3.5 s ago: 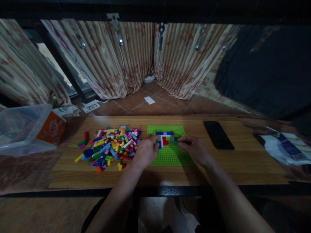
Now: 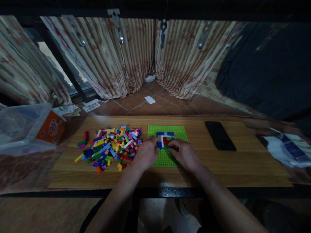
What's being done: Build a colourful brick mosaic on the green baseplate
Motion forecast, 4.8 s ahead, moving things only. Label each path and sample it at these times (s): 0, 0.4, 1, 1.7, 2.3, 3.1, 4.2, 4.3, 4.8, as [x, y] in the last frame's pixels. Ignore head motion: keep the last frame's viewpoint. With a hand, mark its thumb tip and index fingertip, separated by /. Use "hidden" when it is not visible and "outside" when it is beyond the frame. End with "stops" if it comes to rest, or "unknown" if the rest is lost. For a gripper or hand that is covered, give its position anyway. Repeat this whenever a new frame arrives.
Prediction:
left hand: [157, 148]/[161, 141] [162, 158]/[164, 145] [162, 154]/[163, 145] [165, 158]/[166, 145] [170, 158]/[170, 149] [159, 146]/[159, 138] [102, 126]/[106, 129] [103, 126]/[107, 128] [108, 126]/[111, 129]
right hand: [170, 149]/[168, 148] [170, 148]/[167, 148] [169, 148]/[167, 148] [176, 143]/[174, 145] [172, 145]/[170, 149] [179, 136]/[177, 139] [140, 154]/[136, 153] [139, 152]/[135, 150] [136, 150]/[136, 149]

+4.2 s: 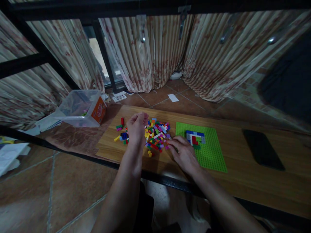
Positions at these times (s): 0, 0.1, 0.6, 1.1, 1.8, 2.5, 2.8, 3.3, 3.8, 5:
left hand: [145, 113]/[146, 116] [145, 113]/[147, 116] [150, 114]/[150, 117] [153, 115]/[153, 117] [157, 115]/[157, 118] [158, 115]/[158, 118] [159, 115]/[158, 119] [160, 116]/[159, 119] [145, 113]/[145, 116] [79, 118]/[83, 118]
right hand: [170, 145]/[165, 144] [169, 144]/[164, 141] [164, 141]/[164, 141] [169, 140]/[167, 141] [193, 146]/[191, 147] [193, 143]/[193, 144] [193, 142]/[193, 145] [195, 141]/[193, 144] [178, 144]/[174, 144] [123, 139]/[120, 135]

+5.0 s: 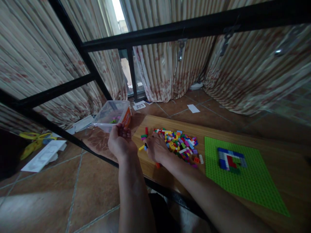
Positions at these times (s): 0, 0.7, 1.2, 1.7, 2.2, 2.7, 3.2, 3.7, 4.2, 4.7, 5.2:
wide blue brick: hidden [258, 167] [249, 168] [247, 167] [245, 167] [243, 167] [244, 169] stops
left hand: [117, 126]/[121, 126] [175, 122]/[176, 125] [231, 150]/[230, 157] [235, 166]/[239, 162] [236, 172]/[242, 167] [230, 171]/[243, 167] [233, 174]/[247, 166] [237, 174]/[245, 168] [238, 174]/[246, 169] [218, 155]/[231, 147] [194, 130]/[195, 128]
right hand: [149, 148]/[146, 144] [249, 168]/[244, 159] [245, 171]/[244, 160] [249, 172]/[243, 165] [247, 173]/[242, 165] [243, 173]/[241, 164] [255, 169]/[249, 170] [252, 169]/[244, 171] [251, 170]/[243, 171] [254, 171]/[247, 171] [251, 170]/[248, 171]

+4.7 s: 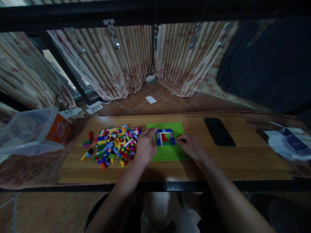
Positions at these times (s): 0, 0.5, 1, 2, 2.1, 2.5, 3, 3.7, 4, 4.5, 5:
left hand: [151, 139]/[159, 129] [125, 124]/[127, 122] [77, 121]/[87, 127] [81, 125]/[85, 127] [83, 124]/[87, 127] [79, 124]/[83, 127] [78, 124]/[82, 127] [84, 123]/[87, 126] [86, 123]/[88, 126] [85, 124]/[87, 126] [80, 125]/[84, 127]
right hand: [177, 140]/[175, 142] [174, 141]/[174, 142] [144, 153]/[141, 155] [139, 154]/[137, 155] [139, 153]/[137, 155] [139, 153]/[137, 154] [136, 153]/[136, 155] [138, 155]/[134, 153] [138, 155]/[135, 154] [139, 153]/[134, 149] [143, 147]/[139, 143]

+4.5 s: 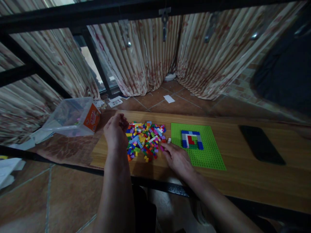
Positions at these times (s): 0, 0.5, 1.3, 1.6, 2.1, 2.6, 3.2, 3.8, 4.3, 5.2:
small blue brick: hidden hidden hidden hidden [144, 141] [214, 136] [204, 142] [199, 144] [198, 144] [202, 145]
left hand: [121, 114]/[122, 116] [117, 114]/[119, 117] [64, 118]/[70, 122] [72, 118]/[76, 121] [97, 115]/[98, 116] [184, 129]/[185, 133] [190, 138]/[193, 140] [188, 141]/[191, 143] [189, 141]/[190, 143] [195, 146]/[198, 146]
right hand: [164, 150]/[159, 146] [169, 145]/[164, 141] [133, 155]/[126, 153] [130, 152]/[129, 153] [146, 143]/[142, 143] [215, 137]/[210, 133] [204, 145]/[200, 140] [199, 146]/[197, 142] stops

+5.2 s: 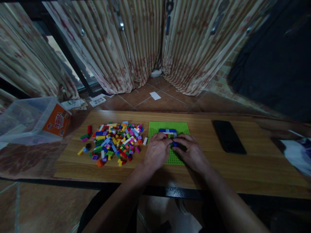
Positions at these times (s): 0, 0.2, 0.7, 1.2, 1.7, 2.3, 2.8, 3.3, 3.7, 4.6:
left hand: [169, 146]/[173, 144] [169, 145]/[173, 143] [173, 142]/[177, 141] [174, 142]/[177, 136] [163, 136]/[165, 132] [165, 141]/[171, 139] [171, 153]/[176, 144] [172, 153]/[175, 145] [169, 152]/[175, 141] [114, 120]/[114, 115]
right hand: [174, 147]/[171, 141] [176, 146]/[172, 141] [176, 145]/[175, 142] [175, 148]/[172, 140] [175, 147]/[174, 141] [175, 147]/[173, 139] [180, 143]/[176, 140] [180, 142]/[174, 140] [182, 137]/[177, 136] [143, 151]/[139, 153]

